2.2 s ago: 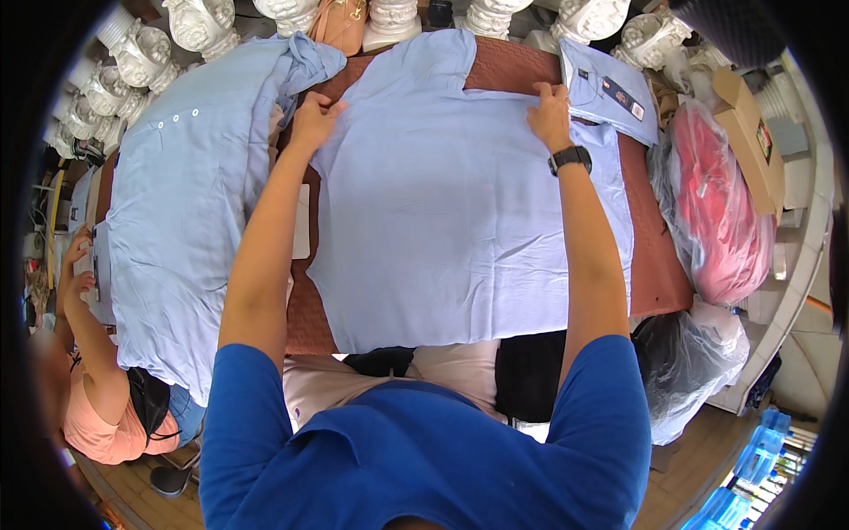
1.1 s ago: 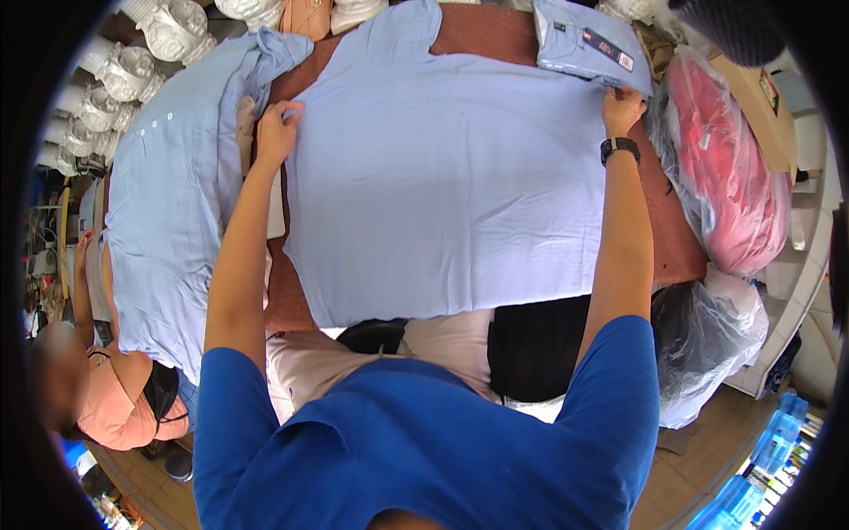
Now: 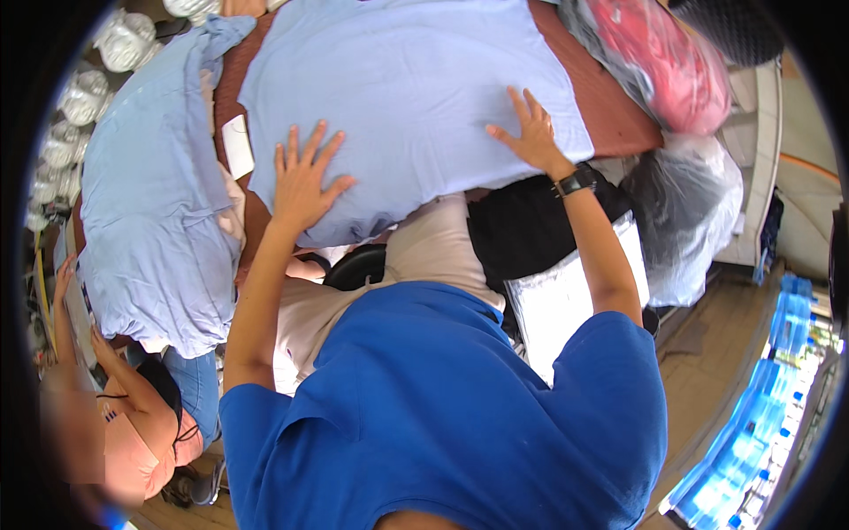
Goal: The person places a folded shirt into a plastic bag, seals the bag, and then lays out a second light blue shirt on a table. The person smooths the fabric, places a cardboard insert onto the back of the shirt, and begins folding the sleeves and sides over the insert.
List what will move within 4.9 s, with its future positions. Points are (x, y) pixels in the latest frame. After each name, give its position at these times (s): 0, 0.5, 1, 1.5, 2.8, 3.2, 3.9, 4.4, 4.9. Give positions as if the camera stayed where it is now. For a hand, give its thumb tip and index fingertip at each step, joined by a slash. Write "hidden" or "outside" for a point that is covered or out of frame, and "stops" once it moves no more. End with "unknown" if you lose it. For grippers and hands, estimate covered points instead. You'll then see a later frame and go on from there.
clear plastic bag: (564, 311) (564, 311) (584, 301) (585, 298) (354, 140) (344, 152) (346, 163) stops
cardboard insert sheet: (566, 314) (566, 314) (594, 299) (594, 300) (359, 159) (353, 167) (355, 176) (353, 180) (358, 185)
left hand: (351, 177)/(342, 134) (465, 245)/(464, 220) (523, 289)/(522, 273) (526, 283)/(519, 282) (290, 86)/(313, 91) (325, 64)/(312, 56) (294, 74)/(295, 75) (276, 77)/(280, 80) (306, 92)/(300, 100)
right hand: (491, 127)/(510, 88) (587, 276)/(595, 260) (553, 288)/(559, 275) (551, 302)/(556, 294) (347, 71)/(340, 64) (330, 74)/(322, 70) (332, 84)/(331, 84) (351, 79)/(350, 82) (352, 84)/(353, 80)

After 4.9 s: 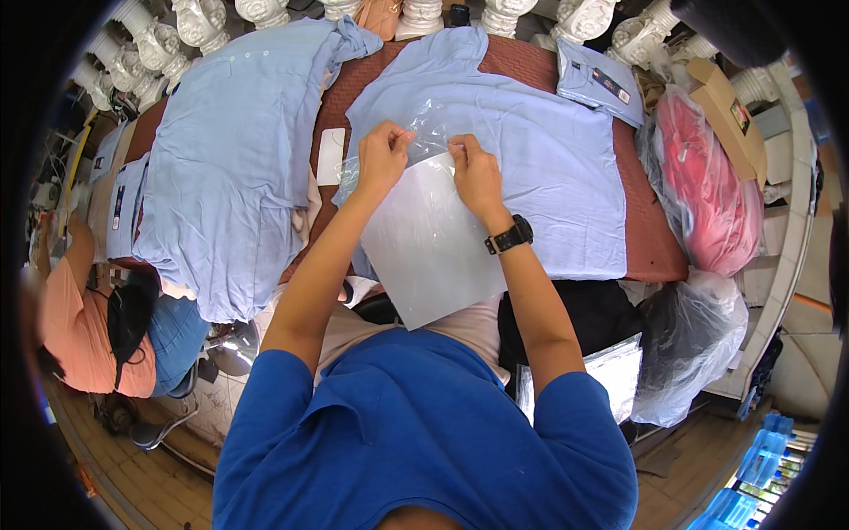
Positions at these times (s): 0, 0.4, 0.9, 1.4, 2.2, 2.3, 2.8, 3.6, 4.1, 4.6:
clear plastic bag: (424, 219) (424, 217) (429, 221) (438, 221) (446, 215) (449, 216) (452, 232) (447, 225) (440, 227) (441, 201)
cardboard insert sheet: (431, 240) (431, 239) (434, 242) (444, 239) (452, 231) (454, 233) (462, 249) (454, 242) (449, 242) (430, 198)
left hand: (411, 136)/(404, 140) (369, 109)/(377, 123) (384, 144)/(377, 146) (386, 161)/(376, 160) (367, 141)/(363, 144) (375, 149)/(370, 149) (357, 143)/(354, 140) (420, 176)/(425, 174) (421, 193)/(415, 191) (388, 149)/(390, 146)
right hand: (454, 148)/(455, 144) (460, 148)/(462, 142) (465, 153)/(471, 140) (477, 152)/(483, 139) (486, 147)/(495, 130) (490, 149)/(498, 133) (482, 162)/(489, 141) (451, 156)/(452, 136) (442, 157)/(445, 137) (517, 196)/(514, 186)

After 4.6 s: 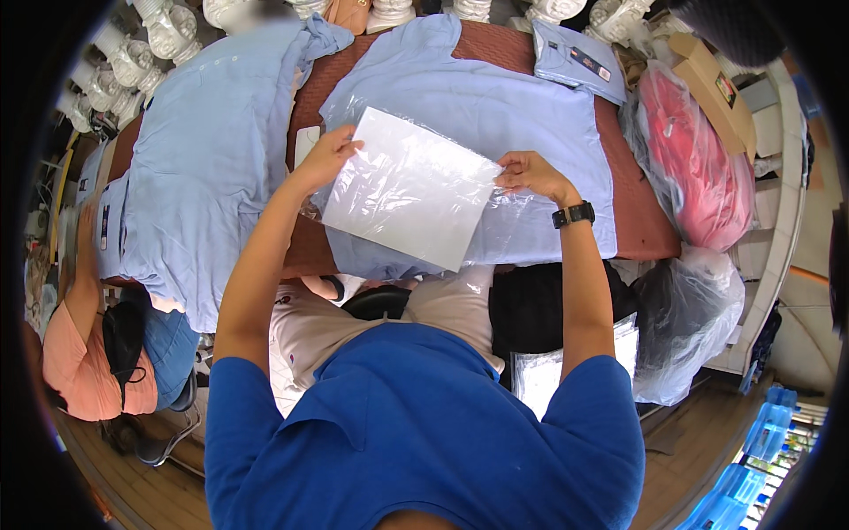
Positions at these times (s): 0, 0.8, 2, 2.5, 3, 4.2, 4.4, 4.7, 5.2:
clear plastic bag: (422, 192) (597, 169) (593, 102) (580, 83) (564, 66) (560, 58) stops
cardboard insert sheet: (410, 189) (338, 105) (397, 182) (395, 191) (395, 192) (396, 195) (397, 192) (392, 182) (422, 187)
left hand: (364, 143)/(366, 140) (248, 104)/(253, 99) (330, 159)/(336, 155) (326, 174)/(330, 172) (327, 174)/(329, 171) (325, 179)/(329, 176) (328, 174)/(331, 169) (324, 161)/(327, 155) (341, 165)/(352, 165)
right hand: (499, 181)/(495, 172) (635, 215)/(638, 210) (623, 56)/(613, 50) (606, 37)/(608, 35) (590, 29)/(595, 21) (569, 39)/(598, 42) (579, 42)/(605, 36) (541, 78)/(551, 68) (485, 170)/(480, 157)

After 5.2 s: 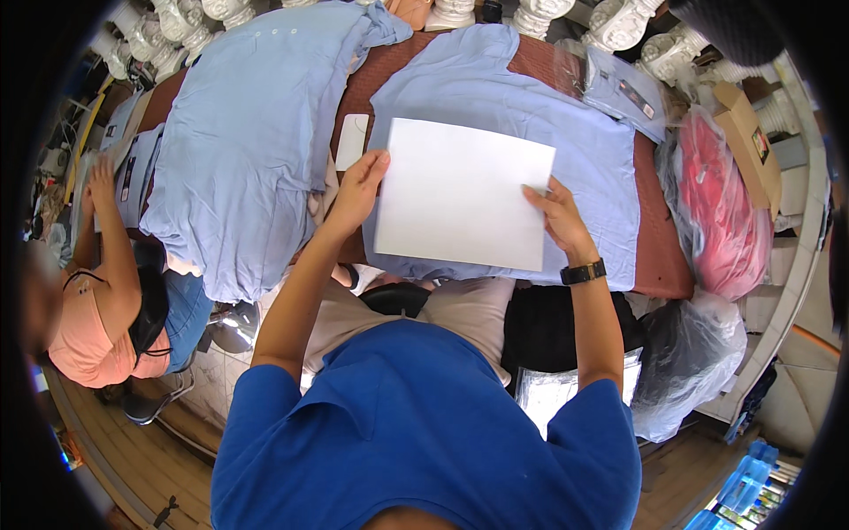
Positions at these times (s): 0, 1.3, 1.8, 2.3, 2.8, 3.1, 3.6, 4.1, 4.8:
cardboard insert sheet: (463, 193) (431, 135) (419, 152) stops
left hand: (388, 158)/(397, 160) (360, 187)/(350, 177) (356, 195)/(350, 175) (360, 196)/(351, 178) (360, 198)/(350, 176) (357, 185)/(346, 174) (396, 168)/(402, 145) (372, 158)/(367, 130) (366, 162)/(366, 139)
right hand: (527, 188)/(522, 173) (493, 157)/(501, 152) (502, 175)/(485, 168) (406, 185)/(404, 146) (409, 183)/(405, 147) (410, 182)/(404, 148) (407, 183)/(404, 147) (439, 201)/(448, 150) (450, 201)/(455, 153)

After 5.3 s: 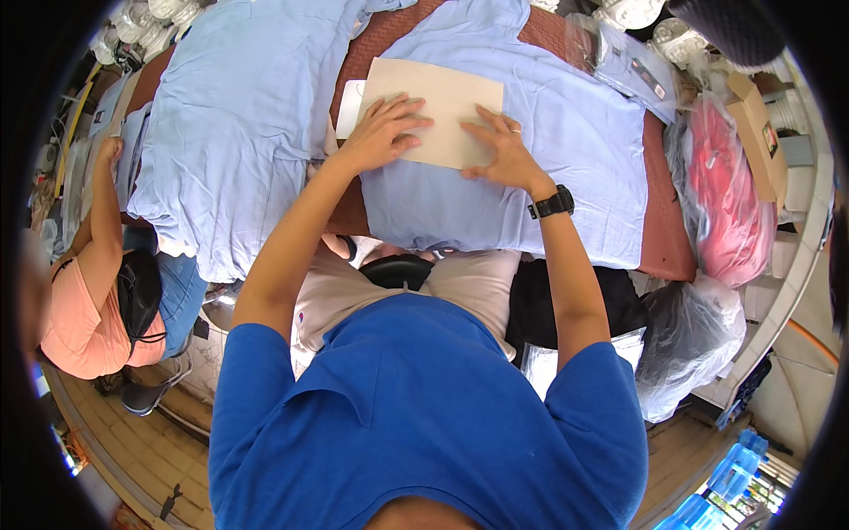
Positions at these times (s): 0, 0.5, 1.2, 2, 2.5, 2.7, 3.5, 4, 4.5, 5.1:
left hand: (417, 139)/(429, 121) (410, 149)/(425, 119) (411, 166)/(433, 123) (389, 111)/(415, 97) (391, 131)/(406, 112) (391, 135)/(405, 115) (395, 143)/(403, 120) (399, 138)/(415, 113) (403, 139)/(417, 114) (401, 139)/(422, 112)

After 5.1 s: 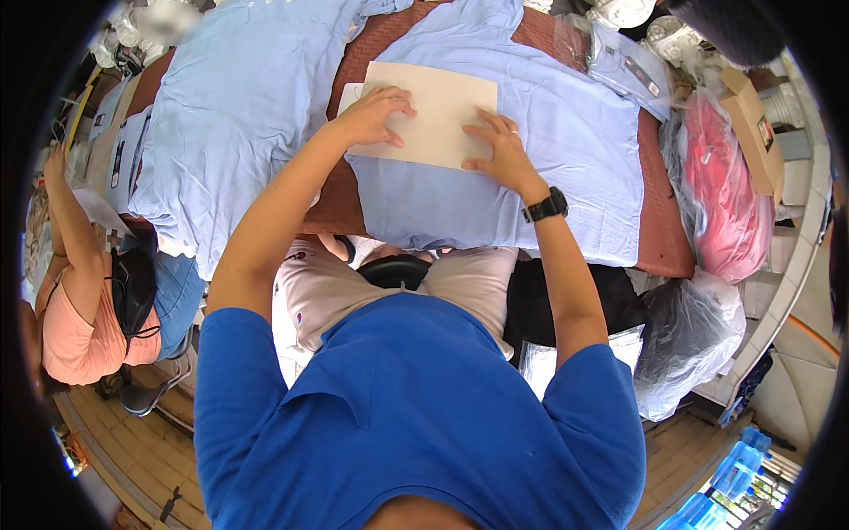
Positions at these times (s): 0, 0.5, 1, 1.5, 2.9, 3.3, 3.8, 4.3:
light blue shirt: (497, 136) (497, 136) (495, 138) (495, 148) (509, 118) (507, 118) (512, 122) (510, 114)
left hand: (394, 140)/(414, 113) (394, 145)/(422, 115) (393, 143)/(421, 113) (397, 141)/(409, 124) (383, 115)/(379, 101) (384, 114)/(381, 96) (389, 111)/(393, 92) (389, 109)/(390, 91)
right hand: (471, 162)/(468, 130) (411, 273)/(410, 272) (423, 242)/(437, 221) (443, 260)/(432, 246) (633, 234)/(632, 230) (630, 185)/(630, 193) (641, 207)/(649, 208) (565, 132)/(577, 119)

